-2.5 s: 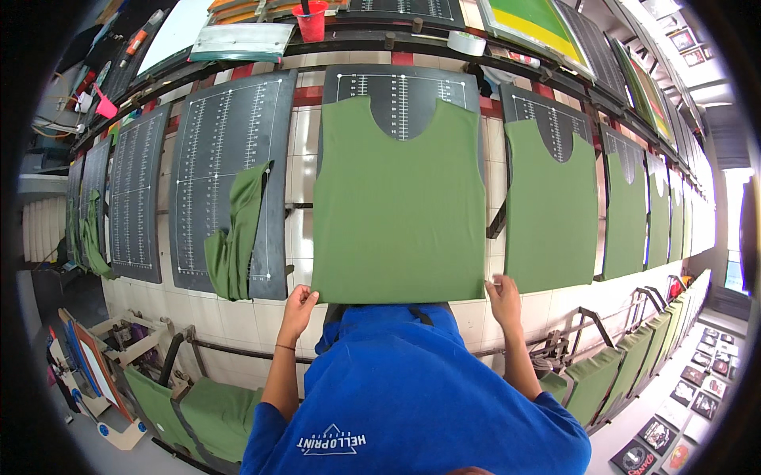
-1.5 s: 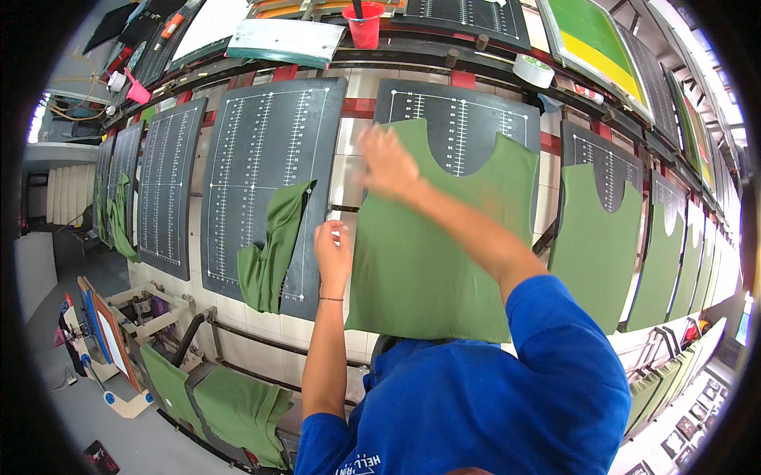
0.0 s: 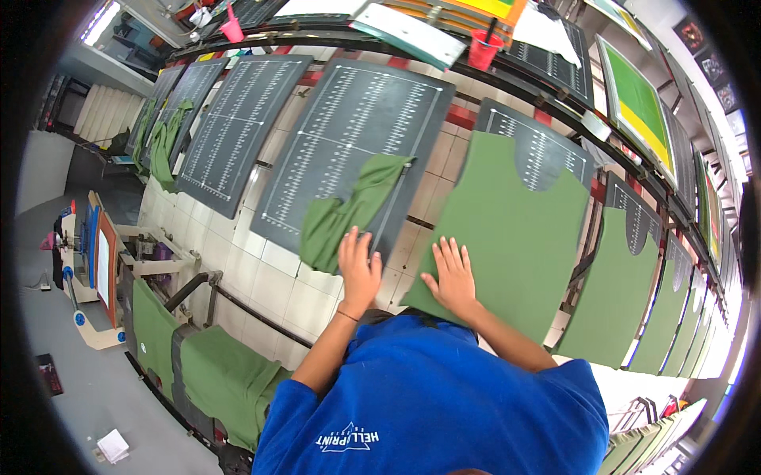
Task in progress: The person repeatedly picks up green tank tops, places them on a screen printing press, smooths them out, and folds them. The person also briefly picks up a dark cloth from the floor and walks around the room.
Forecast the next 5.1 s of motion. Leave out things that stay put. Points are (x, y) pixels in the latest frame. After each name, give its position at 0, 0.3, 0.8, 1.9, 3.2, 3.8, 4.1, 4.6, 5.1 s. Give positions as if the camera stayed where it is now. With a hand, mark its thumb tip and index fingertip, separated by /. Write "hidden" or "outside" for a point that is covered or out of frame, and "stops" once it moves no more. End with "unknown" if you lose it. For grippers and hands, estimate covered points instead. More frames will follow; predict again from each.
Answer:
green tank top: (347, 214) (355, 216) (300, 166) (305, 181) (340, 194) (333, 210) (338, 211) (334, 207) (338, 186)
left hand: (375, 255)/(366, 235) (316, 238)/(311, 234) (259, 155)/(261, 149) (265, 232)/(276, 231) (259, 216)/(261, 218) (268, 207)/(268, 206) (336, 128)/(340, 116) (336, 129)/(336, 126) (334, 101)/(326, 99)
right hand: (423, 275)/(437, 245) (345, 246)/(354, 232) (368, 197)/(369, 197) (312, 218)/(321, 221) (393, 280)/(395, 280) (395, 257)/(404, 258) (401, 152)/(408, 135) (405, 152)/(407, 147) (419, 123)/(424, 122)

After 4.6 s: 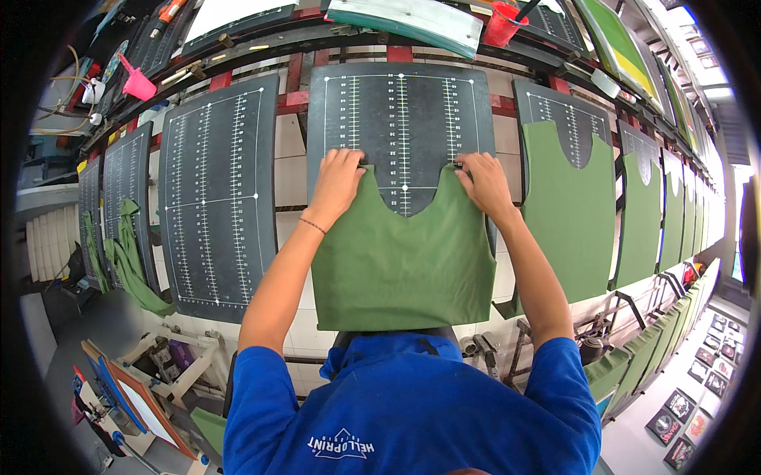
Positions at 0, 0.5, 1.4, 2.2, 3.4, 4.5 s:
green tank top: (404, 261) (402, 241) (402, 228) (402, 228) (402, 231) (399, 225)
left hand: (362, 168)/(361, 164) (344, 132)/(331, 133) (346, 110)/(335, 107) (311, 227)/(307, 236) (321, 324)/(320, 325) (328, 368)/(329, 371)
right hand: (461, 172)/(462, 165) (468, 133)/(471, 130) (456, 106)/(461, 105) (493, 226)/(502, 225) (491, 316)/(497, 323) (370, 331)/(340, 307)

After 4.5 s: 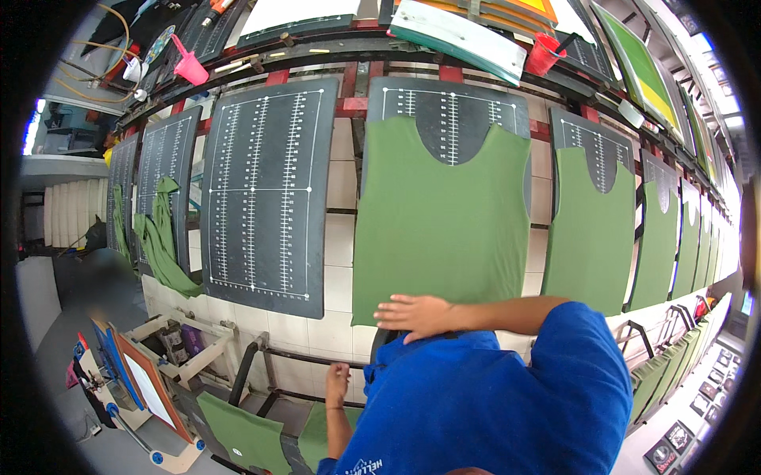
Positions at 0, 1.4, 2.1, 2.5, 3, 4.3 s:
left hand: (347, 364)/(347, 368) (498, 238)/(494, 206) (520, 250)/(519, 214) (502, 326)/(515, 295) (397, 305)/(379, 279) (179, 300)/(173, 298)
right hand: (401, 329)/(376, 303) (518, 163)/(523, 157) (506, 162)/(513, 147) (483, 170)/(487, 135) (442, 331)/(451, 298) (170, 292)/(177, 290)

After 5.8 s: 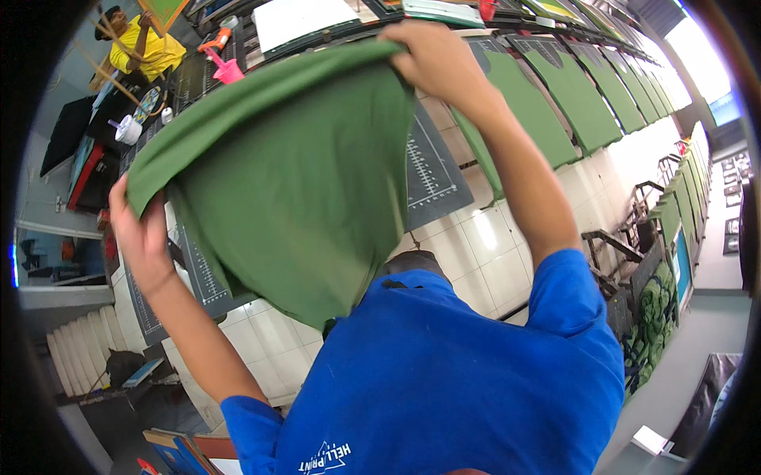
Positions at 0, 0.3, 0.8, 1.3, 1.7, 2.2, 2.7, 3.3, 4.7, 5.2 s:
green tank top: (291, 172) (306, 71) (368, 172) (352, 180) (361, 173) stops
left hand: (120, 184)/(130, 171) (118, 97)/(130, 84) (272, 234)/(272, 238) (322, 296)/(318, 296) (372, 272)/(366, 282) (363, 283)/(358, 292) (364, 270)/(361, 276) (318, 318)/(314, 317) (352, 365)/(357, 371) (362, 343)/(369, 349)
right hand: (397, 58)/(384, 45) outside (473, 157)/(454, 146) (446, 212)/(439, 200) (457, 220)/(454, 214) (456, 248)/(454, 247) (472, 264)/(470, 268) (465, 296)/(463, 297) (408, 68)/(408, 65) (379, 60)/(379, 60)

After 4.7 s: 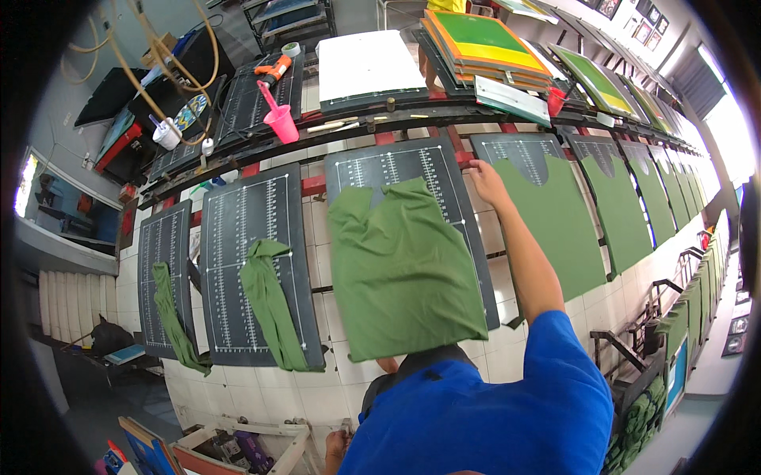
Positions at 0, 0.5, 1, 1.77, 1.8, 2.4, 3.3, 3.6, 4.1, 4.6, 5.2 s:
dark cloth rag: hidden hidden (450, 140) (597, 345) (600, 351) (595, 354) (557, 321) (515, 284) (497, 298) (501, 301) (507, 301)
left hand: (344, 431)/(348, 436) (360, 420)/(365, 426) (350, 410)/(355, 417) (583, 354)/(584, 346) (586, 356)/(587, 349) (597, 354)/(593, 355) (557, 320)/(554, 322) (514, 289)/(513, 286) (495, 299)/(492, 299) (500, 302)/(493, 297) (507, 306)/(505, 298)
right hand: (468, 170)/(468, 164) (436, 138)/(436, 137) (459, 147)/(455, 144) (636, 356)/(625, 339) (637, 362)/(627, 345) (601, 363)/(594, 356) (563, 323)/(562, 321) (576, 304)/(575, 301) (572, 295)/(570, 290) stops

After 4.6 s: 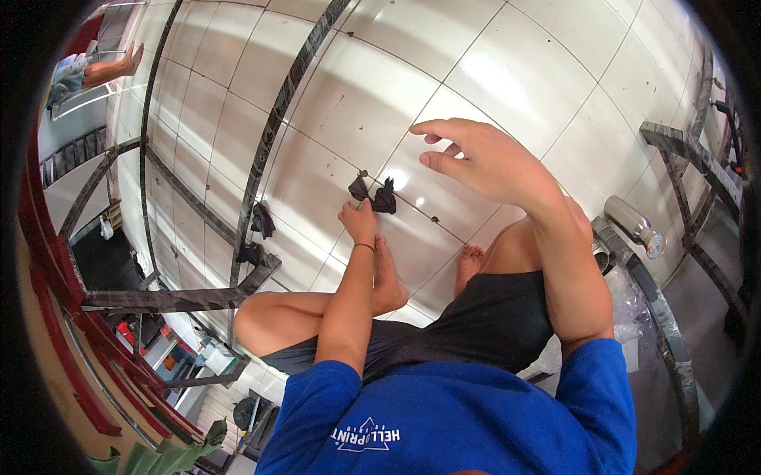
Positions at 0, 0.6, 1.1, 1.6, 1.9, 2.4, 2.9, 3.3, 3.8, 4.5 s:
dark cloth rag: (373, 194) (379, 190) (371, 184) (354, 185) (360, 187) (367, 191) (361, 68) (373, 18) outside (349, 40)
left hand: (367, 203)/(351, 201) (385, 199)/(370, 188) (369, 191)/(364, 190) (351, 190)/(345, 186) (362, 196)/(354, 193) (368, 198)/(363, 192) (358, 73)/(351, 75) (370, 22)/(367, 19) (383, 3)/outside (343, 35)/(342, 33)
right hand: (426, 158)/(418, 134) (446, 168)/(442, 136) (450, 167)/(447, 137) (447, 166)/(442, 134) (448, 163)/(443, 132) (445, 161)/(439, 131) (399, 109)/(394, 86) (567, 169)/(565, 133) (586, 220)/(590, 188) (585, 185)/(585, 157)

